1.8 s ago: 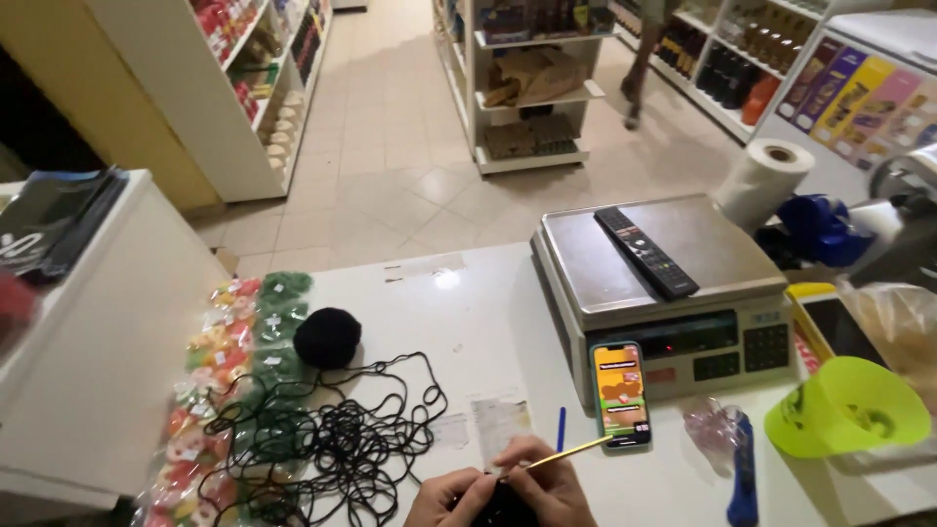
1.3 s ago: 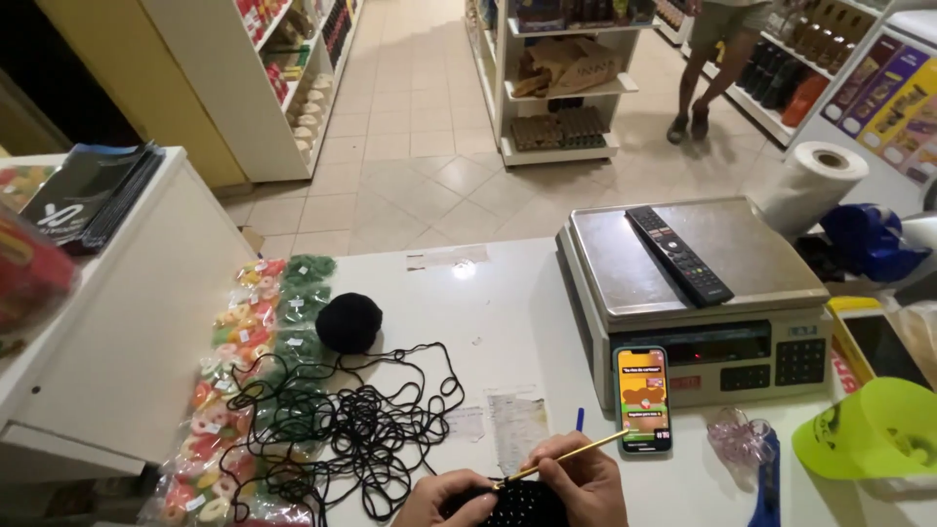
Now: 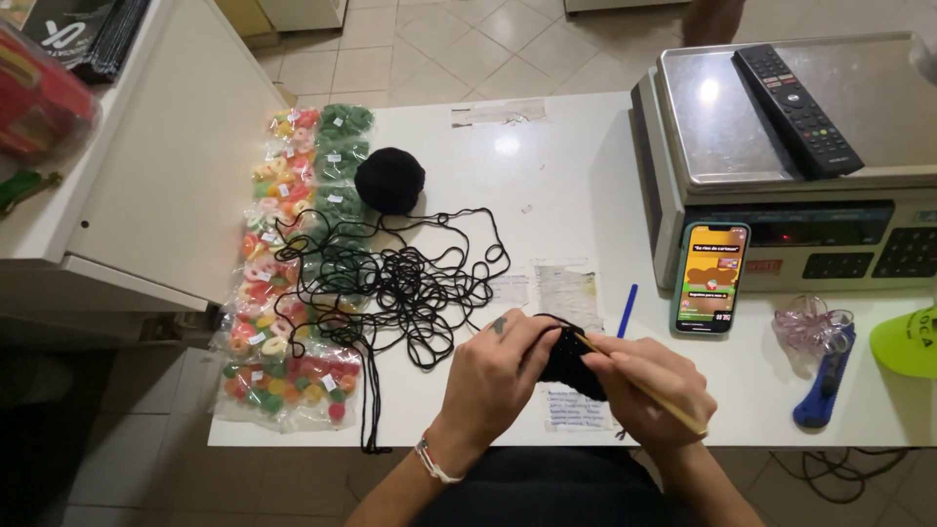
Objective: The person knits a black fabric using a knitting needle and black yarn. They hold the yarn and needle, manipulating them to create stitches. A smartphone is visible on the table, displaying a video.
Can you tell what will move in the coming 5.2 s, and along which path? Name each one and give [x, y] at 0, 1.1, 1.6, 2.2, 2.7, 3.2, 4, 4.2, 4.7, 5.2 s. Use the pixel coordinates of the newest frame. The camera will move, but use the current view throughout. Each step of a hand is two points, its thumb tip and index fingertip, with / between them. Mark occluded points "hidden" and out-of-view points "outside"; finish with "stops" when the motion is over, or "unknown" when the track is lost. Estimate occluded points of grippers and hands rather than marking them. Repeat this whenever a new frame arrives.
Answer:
black crocheted fabric: [571, 362] [585, 383] [583, 389] [596, 410] [588, 396] [557, 373] [597, 385] [580, 366] [605, 408] [608, 411]
gold crochet hook: [641, 385] [624, 326] [628, 345] [625, 312] [640, 330] [603, 402] [647, 343] [641, 405] [650, 326] [628, 327]
left hand: [553, 336]/[554, 326] [551, 354]/[551, 338] [556, 365]/[568, 342] [557, 405]/[562, 398] [553, 370]/[546, 362] [553, 365]/[543, 353] [567, 347]/[558, 336] [563, 344]/[556, 336] [576, 398]/[575, 398] [575, 398]/[571, 390]
right hand: [589, 363]/[616, 358] [606, 320]/[621, 321] [602, 343]/[626, 338] [629, 306]/[623, 287] [629, 321]/[640, 331] [560, 381]/[586, 382] [628, 328]/[654, 343] [595, 378]/[625, 387] [642, 324]/[648, 323] [634, 308]/[636, 316]

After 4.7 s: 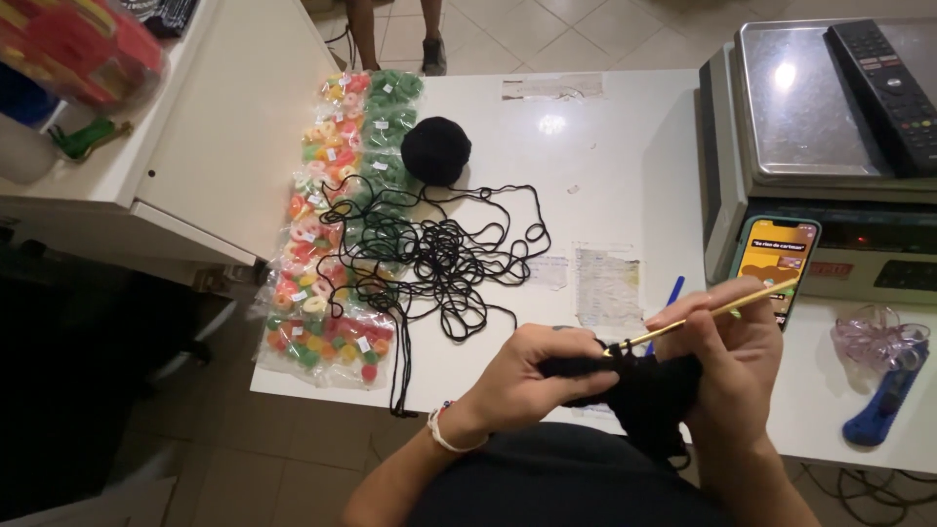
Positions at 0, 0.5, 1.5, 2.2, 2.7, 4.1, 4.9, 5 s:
black crocheted fabric: [644, 395] [645, 399] [609, 352] [634, 389] [616, 374] [636, 400] [621, 400] [625, 400]
gold crochet hook: [703, 316] [675, 316] [651, 388] [671, 337] [667, 364] [727, 380] [696, 392] [716, 388]
left hand: [614, 382]/[612, 382] [612, 382]/[608, 373] [606, 350]/[596, 336] [600, 359]/[608, 337] [595, 356]/[602, 336] [604, 376]/[598, 362] [589, 376]/[587, 389] [580, 367]/[588, 370]
right hand: [695, 313]/[699, 313] [684, 297]/[685, 306] [610, 371]/[642, 373] [667, 331]/[689, 338] [636, 376]/[652, 356] [706, 370]/[731, 373] [669, 373]/[682, 385] [683, 361]/[714, 371]

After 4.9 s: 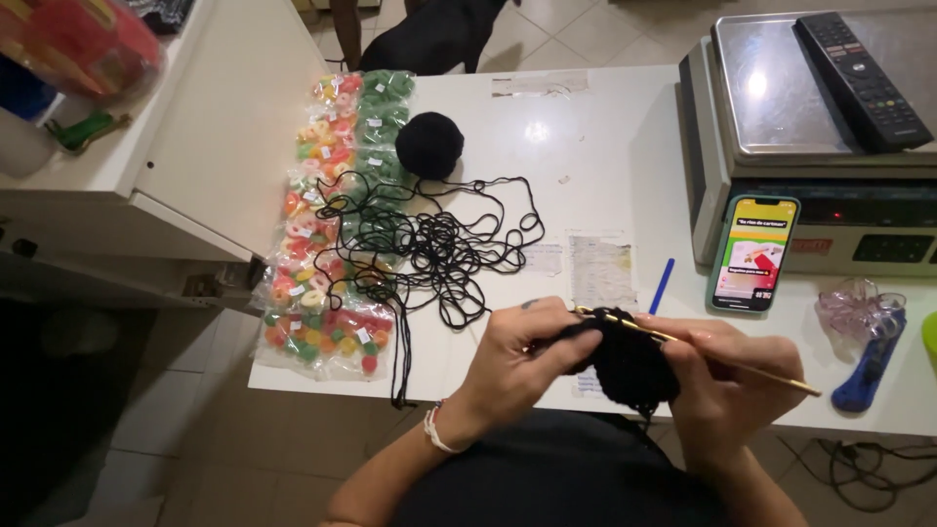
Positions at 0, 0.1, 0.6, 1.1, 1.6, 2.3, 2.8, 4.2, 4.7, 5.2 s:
black crocheted fabric: [627, 362] [630, 362] [655, 380] [649, 384] [658, 411] [661, 406] [626, 358] [648, 373] [650, 406] [671, 383]
gold crochet hook: [697, 350] [716, 344] [709, 334] [713, 360] [700, 316] [728, 342] [681, 418] [694, 333] [703, 314] [736, 327]
left hand: [595, 338]/[593, 353] [586, 331]/[593, 335] [610, 343]/[627, 313] [610, 352]/[632, 317] [621, 405]/[613, 409] [619, 371]/[600, 395] [605, 348]/[593, 338] [617, 343]/[633, 323] [607, 389]/[599, 399] [626, 352]/[608, 379]
right hand: [671, 333]/[683, 344] [683, 321]/[714, 327] [694, 322]/[717, 334] [687, 348]/[714, 352] [702, 310]/[700, 307] [717, 331]/[738, 334] [631, 398]/[661, 395] [678, 331]/[708, 329] [704, 306]/[705, 311] [727, 314]/[741, 323]

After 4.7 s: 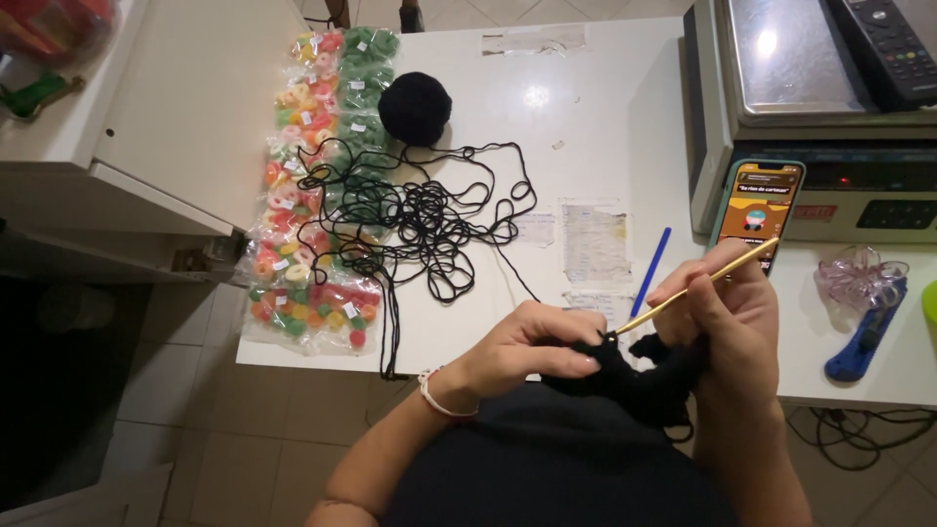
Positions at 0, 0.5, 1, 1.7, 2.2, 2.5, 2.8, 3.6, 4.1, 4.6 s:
black crocheted fabric: [637, 384] [659, 359] [633, 334] [622, 323] [645, 344] [644, 353] [633, 323] [632, 338] [652, 363] [653, 394]
gold crochet hook: [695, 287] [730, 301] [714, 383] [657, 336] [741, 309] [688, 291] [699, 362] [691, 341] [711, 301] [705, 302]
left hand: [592, 367]/[584, 376] [613, 328]/[594, 356] [600, 312]/[630, 278] [613, 308]/[609, 314] [607, 309]/[603, 325] [608, 311]/[628, 295] [606, 291]/[606, 265] [608, 298]/[620, 270] [620, 340]/[641, 314] [610, 394]/[641, 392]
right hand: [696, 279]/[698, 284] [721, 287]/[735, 297] [669, 356]/[690, 365] [627, 316]/[634, 327] [717, 290]/[742, 300] [688, 279]/[706, 294] [666, 345]/[681, 346] [658, 331]/[681, 331] [703, 293]/[719, 295] [718, 290]/[712, 294]

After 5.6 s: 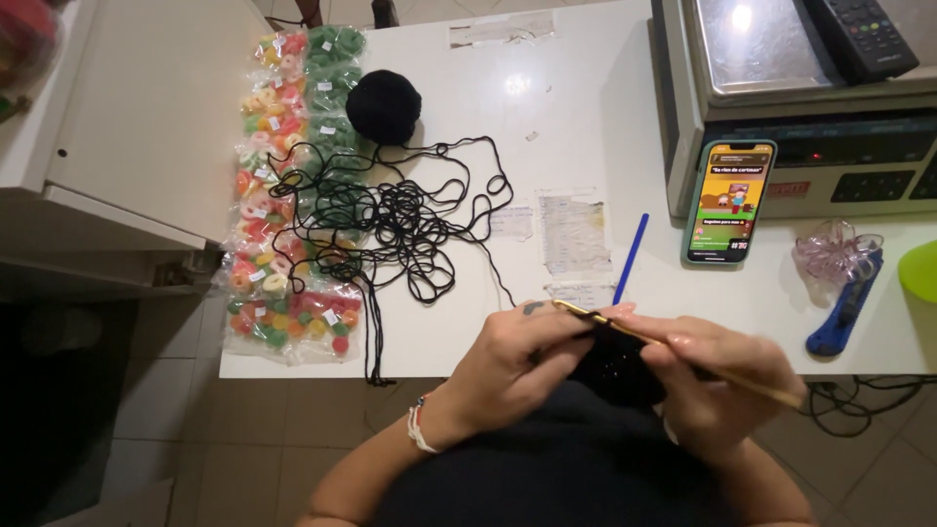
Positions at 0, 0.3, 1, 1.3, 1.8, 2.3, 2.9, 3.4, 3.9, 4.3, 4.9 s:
black crocheted fabric: [615, 366] [633, 372] [608, 337] [567, 325] [558, 323] [543, 318] [509, 307] [495, 315] stops
gold crochet hook: [676, 353] [701, 309] [677, 293] [620, 337] [612, 325] [641, 257] [557, 283] [564, 298] [598, 277] [603, 246] [591, 323]
left hand: [582, 345]/[598, 325] [586, 353]/[619, 341] [580, 328]/[605, 321] [579, 348]/[560, 351] [587, 333]/[569, 295] [490, 356]/[471, 360] [523, 309]/[500, 280] [497, 290]/[508, 295] [500, 288]/[514, 283] [501, 284]/[521, 275] [507, 284]/[530, 271]
right hand: [652, 348]/[654, 348] [694, 302]/[707, 303] [660, 286]/[676, 288] [594, 338]/[591, 331] [573, 330]/[580, 324] [616, 247]/[630, 245] [531, 269]/[539, 267] [542, 289]/[548, 284] [591, 274]/[609, 261] [591, 243]/[625, 220] [548, 305]/[579, 310]

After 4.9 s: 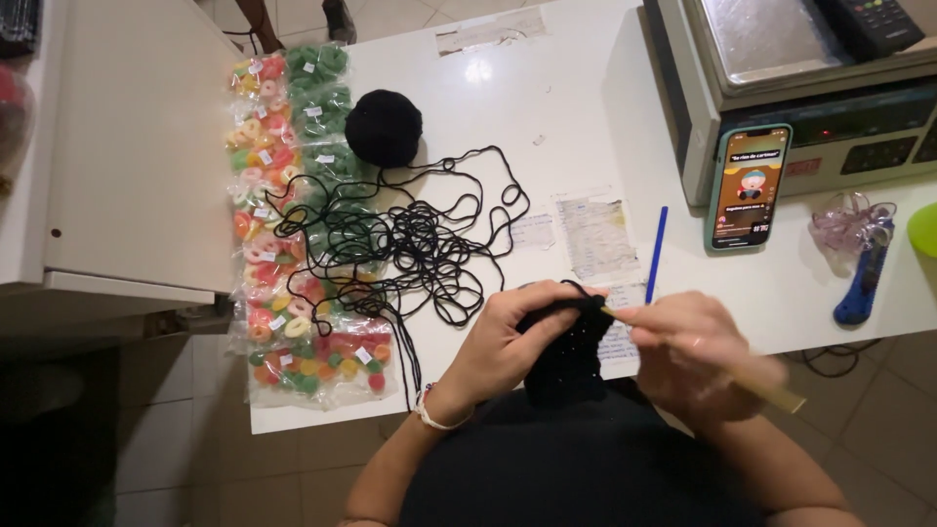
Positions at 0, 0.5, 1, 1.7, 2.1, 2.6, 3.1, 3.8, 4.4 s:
black crocheted fabric: [567, 348] [572, 347] [566, 345] [557, 319] [583, 367] [562, 407] [576, 375] [572, 360] [573, 346]
gold crochet hook: [697, 356] [645, 329] [723, 296] [681, 350] [693, 300] [680, 299] [747, 330] [654, 414] [635, 367]
left hand: [578, 313]/[599, 296] [595, 312]/[591, 295] [577, 315]/[584, 300] [587, 306]/[587, 288] [591, 347]/[608, 321] [580, 399]/[597, 394] [597, 354]/[602, 334] [585, 327]/[595, 302] [590, 320]/[586, 303]
right hand: [636, 336]/[690, 347] [607, 314]/[641, 327] [670, 282]/[716, 285] [632, 325]/[661, 335] [664, 305]/[697, 297] [675, 294]/[688, 278] [690, 317]/[750, 317] [608, 382]/[646, 401] [588, 340]/[617, 363]

